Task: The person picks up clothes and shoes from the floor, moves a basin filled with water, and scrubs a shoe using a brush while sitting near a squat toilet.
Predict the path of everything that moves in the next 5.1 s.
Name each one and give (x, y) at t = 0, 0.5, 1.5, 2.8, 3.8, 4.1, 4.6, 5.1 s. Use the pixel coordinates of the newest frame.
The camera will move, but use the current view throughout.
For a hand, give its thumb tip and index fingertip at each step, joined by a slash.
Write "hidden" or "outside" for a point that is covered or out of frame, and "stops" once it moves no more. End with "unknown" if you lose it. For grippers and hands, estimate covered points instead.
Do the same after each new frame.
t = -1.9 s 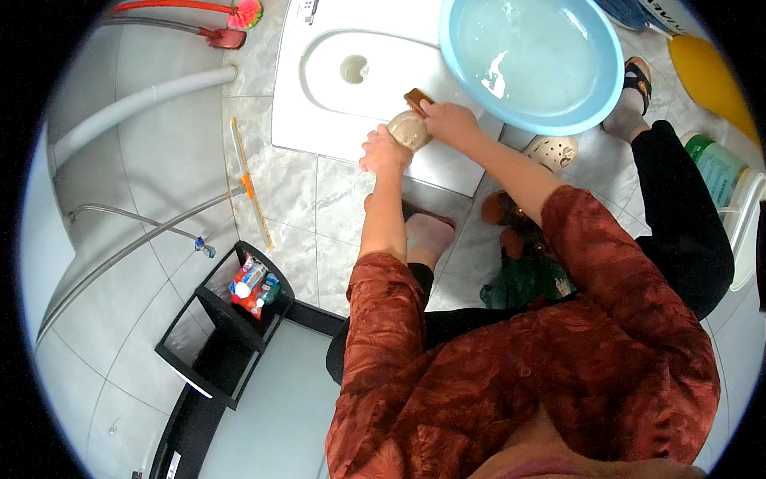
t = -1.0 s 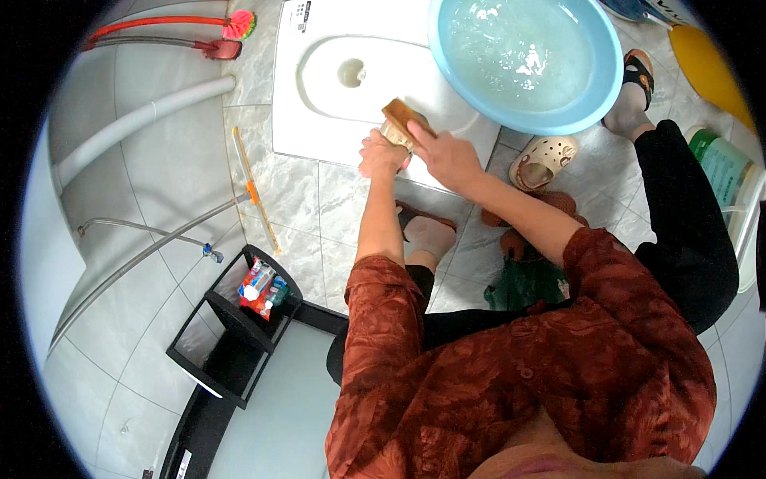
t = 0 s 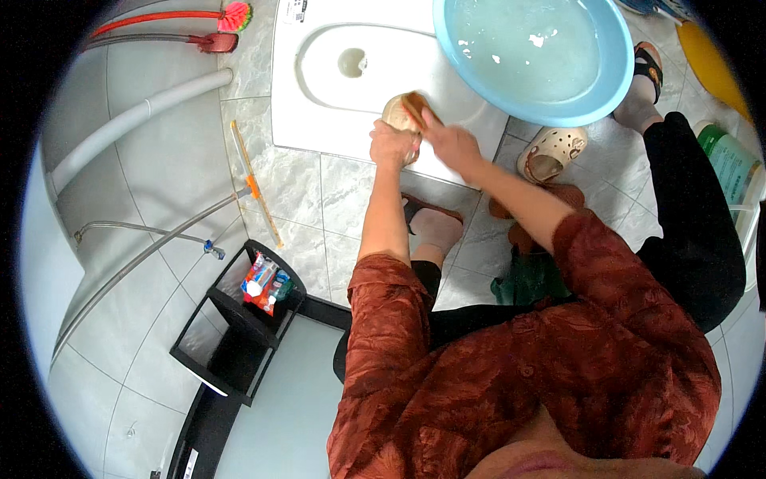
beige clog shoe: (401, 116) (411, 111) (425, 132) (428, 125) (435, 136) (419, 131) (392, 117) (366, 100)
wooden scrub brush: (425, 117) (425, 86) (442, 133) (438, 143) (448, 117) (431, 108) (420, 77) (508, 56)
left hand: (415, 144)/(384, 130) (424, 141)/(391, 128) (453, 154)/(401, 140) (453, 156)/(410, 141) (457, 162)/(414, 138) (442, 160)/(401, 138) (399, 163)/(381, 111) (398, 131)/(364, 102)
right hand: (431, 133)/(428, 115) (422, 110)/(420, 99) (448, 145)/(452, 131) (456, 160)/(443, 139) (442, 117)/(448, 109) (422, 112)/(424, 92) (414, 79)/(400, 63) (501, 67)/(502, 53)

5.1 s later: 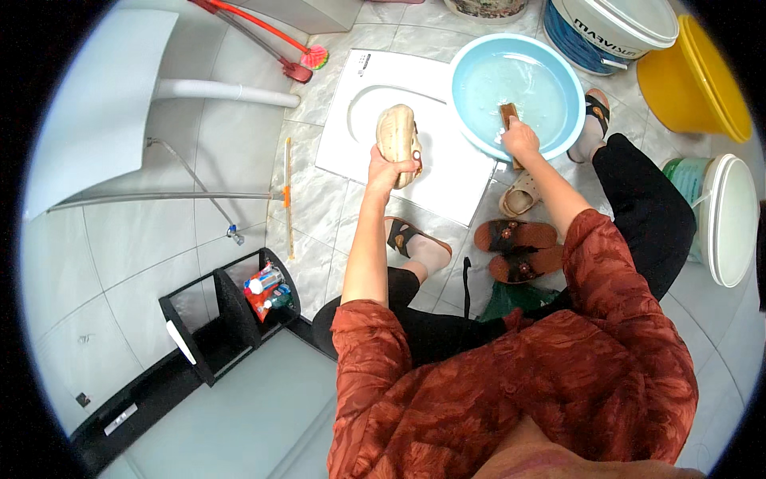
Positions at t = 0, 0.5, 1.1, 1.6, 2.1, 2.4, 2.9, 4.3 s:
beige clog shoe: (397, 140) (391, 129) (395, 127) (356, 114) (378, 120) (375, 127) (380, 130) (389, 125)
wooden scrub brush: (511, 125) (519, 87) stops
left hand: (416, 166)/(396, 144) (412, 169)/(367, 137) (374, 135)/(376, 125) (335, 107)/(353, 100) (359, 108)/(378, 108) (358, 118)/(377, 115) (356, 125)/(371, 124) (370, 127)/(380, 122)
right hand: (504, 132)/(508, 123) (410, 116)/(411, 109) (409, 98)/(400, 104) (630, 74)/(618, 60) (632, 270)/(632, 270) (627, 265)/(622, 267) (623, 267)/(620, 270) (635, 269)/(620, 271)

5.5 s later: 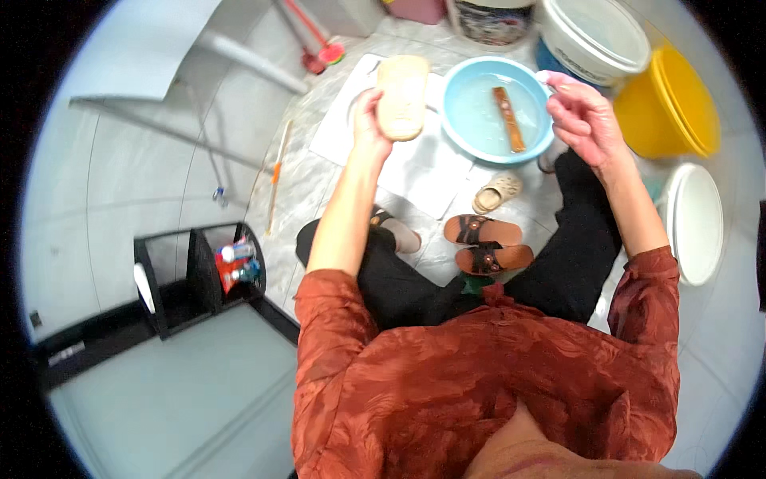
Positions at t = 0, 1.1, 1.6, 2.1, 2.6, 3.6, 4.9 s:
beige clog shoe: (402, 97) (410, 121) (420, 123) (414, 130) (418, 131) (392, 109) (392, 105)
left hand: (375, 89)/(392, 84) (380, 108)/(399, 103) (392, 116)/(403, 107) (384, 108)/(401, 107) (395, 109)/(401, 104) (369, 113)/(383, 100) (388, 107)/(369, 109)
right hand: (562, 84)/(539, 78) (418, 94)/(418, 87) (425, 78)/(423, 71) (412, 118)/(411, 107) (421, 127)/(410, 117) (417, 112)/(418, 111) (417, 145)/(400, 101)

